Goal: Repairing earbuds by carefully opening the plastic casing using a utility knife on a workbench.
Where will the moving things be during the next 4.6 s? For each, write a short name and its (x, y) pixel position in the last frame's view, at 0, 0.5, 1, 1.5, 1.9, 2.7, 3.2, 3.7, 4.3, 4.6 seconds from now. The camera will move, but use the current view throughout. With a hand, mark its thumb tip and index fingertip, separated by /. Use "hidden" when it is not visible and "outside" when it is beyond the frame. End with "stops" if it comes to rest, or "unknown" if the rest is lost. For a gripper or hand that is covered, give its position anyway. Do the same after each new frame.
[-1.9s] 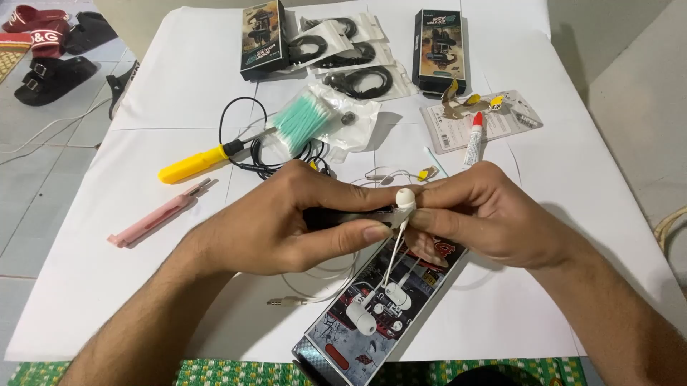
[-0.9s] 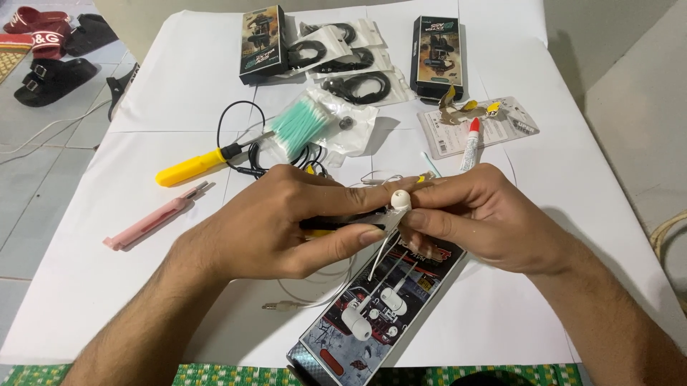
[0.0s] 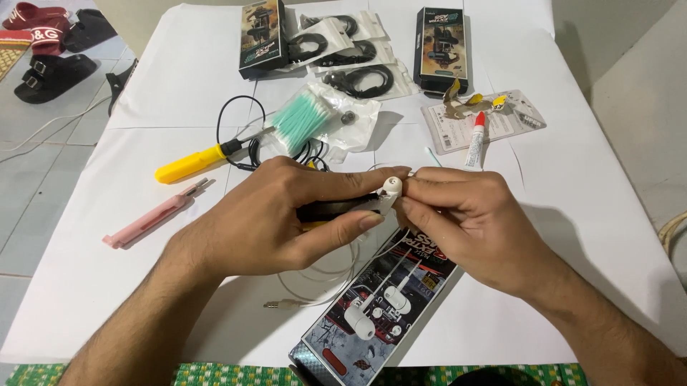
black and yellow utility knife: (333, 208) (335, 206) (338, 205) (332, 207) (331, 215) (330, 218) (327, 212) (330, 207) (321, 174) (331, 182)
white wired earphones: (393, 197) (392, 191) (394, 187) (395, 191) (400, 201) (405, 210) (394, 201) (392, 191) (380, 183) (380, 191)
small white earbud cap: (393, 186) (393, 180) (394, 176) (392, 179) (399, 189) (405, 198) (394, 190) (391, 180) (245, 235) (163, 266)
left hand: (369, 224)/(394, 172) (374, 216)/(397, 166) (378, 214)/(393, 162) (372, 221)/(395, 171) (375, 233)/(403, 175) (373, 244)/(407, 188) (369, 233)/(403, 176) (372, 218)/(396, 166) (366, 179)/(381, 140) (374, 190)/(342, 201)
right hand: (400, 202)/(405, 226) (403, 197)/(396, 206) (401, 193)/(391, 187) (403, 201)/(384, 213) (412, 209)/(384, 215) (414, 219)/(391, 233) (401, 209)/(388, 219) (401, 197)/(394, 204) (389, 201)/(381, 187) (388, 202)/(380, 197)

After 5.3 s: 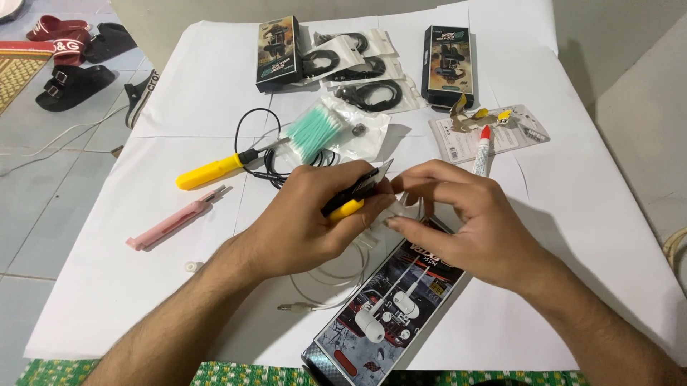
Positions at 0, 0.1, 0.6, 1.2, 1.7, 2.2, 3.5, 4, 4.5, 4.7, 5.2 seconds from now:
black and yellow utility knife: (348, 199) (347, 200) (352, 221) (348, 205) (370, 223) (374, 232) (379, 241) (376, 240) (380, 247) stops
white wired earphones: (393, 208) (393, 206) (398, 220) (405, 204) (412, 219) (411, 226) (407, 232) (402, 232) (405, 241) stops
left hand: (386, 204)/(369, 211) (376, 208)/(369, 213) (366, 215)/(402, 200) (364, 219)/(378, 182) (381, 240)/(371, 234) (382, 249)/(368, 239) (386, 258)/(368, 243) (387, 260)/(364, 236) (387, 269)/(370, 241) (388, 270)/(369, 243) (387, 269)/(365, 241)
right hand: (391, 225)/(390, 199) (395, 227)/(382, 205) (401, 235)/(375, 224) (417, 216)/(392, 204) (427, 238)/(400, 213) (424, 245)/(396, 226) (418, 254)/(387, 240) (411, 248)/(389, 244) (416, 258)/(388, 241) (420, 264)/(389, 236) (420, 262)/(389, 241)

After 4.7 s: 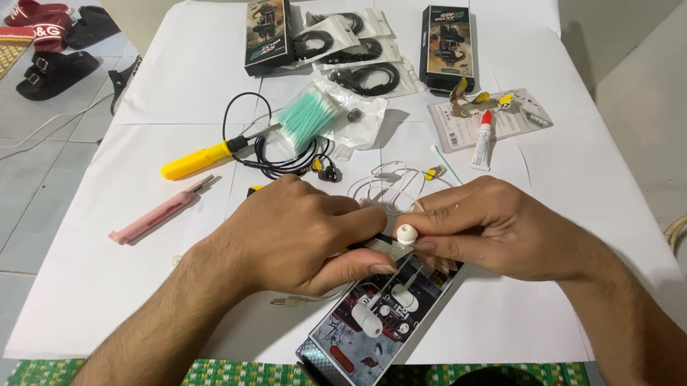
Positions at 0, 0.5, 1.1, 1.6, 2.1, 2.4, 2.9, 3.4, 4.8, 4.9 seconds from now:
black and yellow utility knife: (378, 241) (377, 239) (369, 228) (372, 234) (375, 239) stops
white wired earphones: (406, 235) (408, 235) (398, 218) (399, 226) (406, 232) (408, 234) (407, 235) (403, 229) (411, 233) (411, 230)
left hand: (386, 264)/(366, 235) (385, 262)/(361, 233) (386, 248)/(352, 221) (388, 261)/(363, 228) (387, 264)/(358, 234) (384, 263)/(362, 233) (386, 264)/(357, 236) (389, 261)/(359, 230) stops
right hand: (420, 256)/(387, 227) (420, 255)/(387, 233) (413, 231)/(385, 215) (414, 241)/(384, 228) (421, 250)/(390, 219) (424, 258)/(395, 225) (423, 257)/(390, 232) (419, 246)/(386, 228) (426, 253)/(394, 227) (424, 251)/(392, 226)

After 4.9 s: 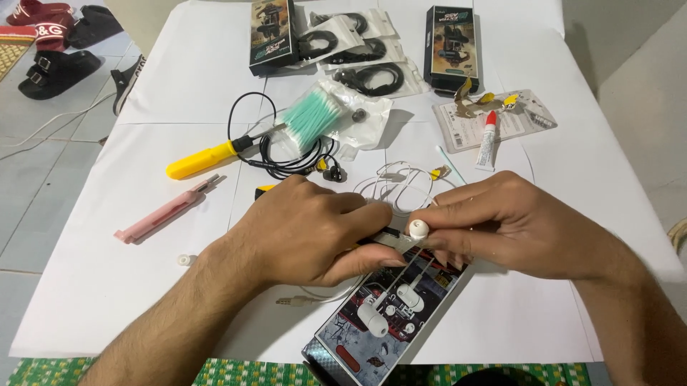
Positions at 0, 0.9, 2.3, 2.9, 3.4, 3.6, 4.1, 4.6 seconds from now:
black and yellow utility knife: (384, 237) (367, 223) (360, 205) (379, 210) (379, 207) (382, 207) (386, 209) (388, 204)
white wired earphones: (419, 229) (408, 211) (408, 180) (406, 188) (407, 190) (411, 188) (413, 192) (410, 185)
left hand: (394, 257)/(366, 228) (367, 235)/(381, 208) (383, 238)/(378, 192) (386, 227)/(391, 196) (384, 224)/(377, 204) (384, 224)/(381, 203) (390, 225)/(376, 204) (392, 221)/(373, 201)
right hand: (432, 251)/(399, 226) (412, 226)/(401, 212) (424, 198)/(404, 183) (420, 202)/(398, 182) (419, 203)/(396, 186) (419, 203)/(401, 181) (422, 204)/(417, 184) (422, 192)/(416, 177)

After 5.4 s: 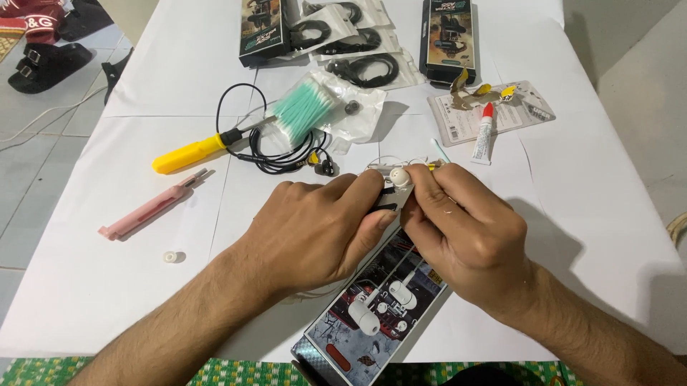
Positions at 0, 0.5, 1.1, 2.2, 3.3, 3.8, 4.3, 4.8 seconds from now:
black and yellow utility knife: (383, 199) (381, 201) (378, 207) (376, 209) (378, 215) (381, 212) (380, 230) (379, 230)
white wired earphones: (399, 178) (398, 180) (396, 187) (399, 191) (405, 198) (400, 195) (405, 212) (409, 214)
left hand: (386, 217)/(365, 199) (382, 219)/(371, 197) (378, 224)/(366, 208) (377, 226)/(362, 210) (376, 232)/(358, 214) (383, 228)/(357, 208) (379, 246)/(364, 221) (374, 247)/(364, 222)
right hand: (416, 185)/(409, 167) (413, 197)/(396, 174) (409, 203)/(398, 226) (412, 202)/(388, 217) (409, 212)/(404, 214) (412, 209)/(401, 185) (417, 230)/(397, 230) (418, 226)/(400, 247)

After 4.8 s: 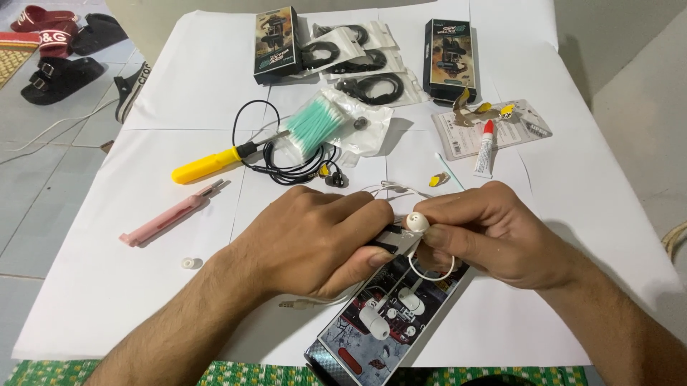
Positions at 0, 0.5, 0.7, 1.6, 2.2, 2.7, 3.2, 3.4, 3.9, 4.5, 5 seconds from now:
black and yellow utility knife: (389, 238) (387, 238) (387, 236) (393, 238) (393, 238) (394, 237) (398, 259) (401, 261) (394, 251) (389, 240) (390, 243)
white wired earphones: (416, 223) (414, 222) (415, 221) (424, 223) (418, 223) (417, 221) (423, 242) (427, 245) (423, 237) (416, 227) (416, 227)
left hand: (385, 253)/(373, 231) (386, 254)/(372, 230) (385, 254)/(372, 230) (389, 253)/(373, 229) (393, 254)/(371, 228) (394, 252)/(372, 228) (395, 273)/(384, 244) (395, 275)/(383, 245) (392, 265)/(376, 237) (389, 257)/(368, 229) (390, 259)/(368, 231)
right hand: (425, 234)/(409, 254) (423, 232)/(407, 254) (426, 233)/(407, 250) (425, 238)/(423, 249) (425, 237)/(403, 233) (420, 234)/(403, 233) (427, 260)/(418, 281) (433, 263)/(424, 285) (428, 253)/(405, 255) (424, 241)/(400, 228) (421, 240)/(406, 241)

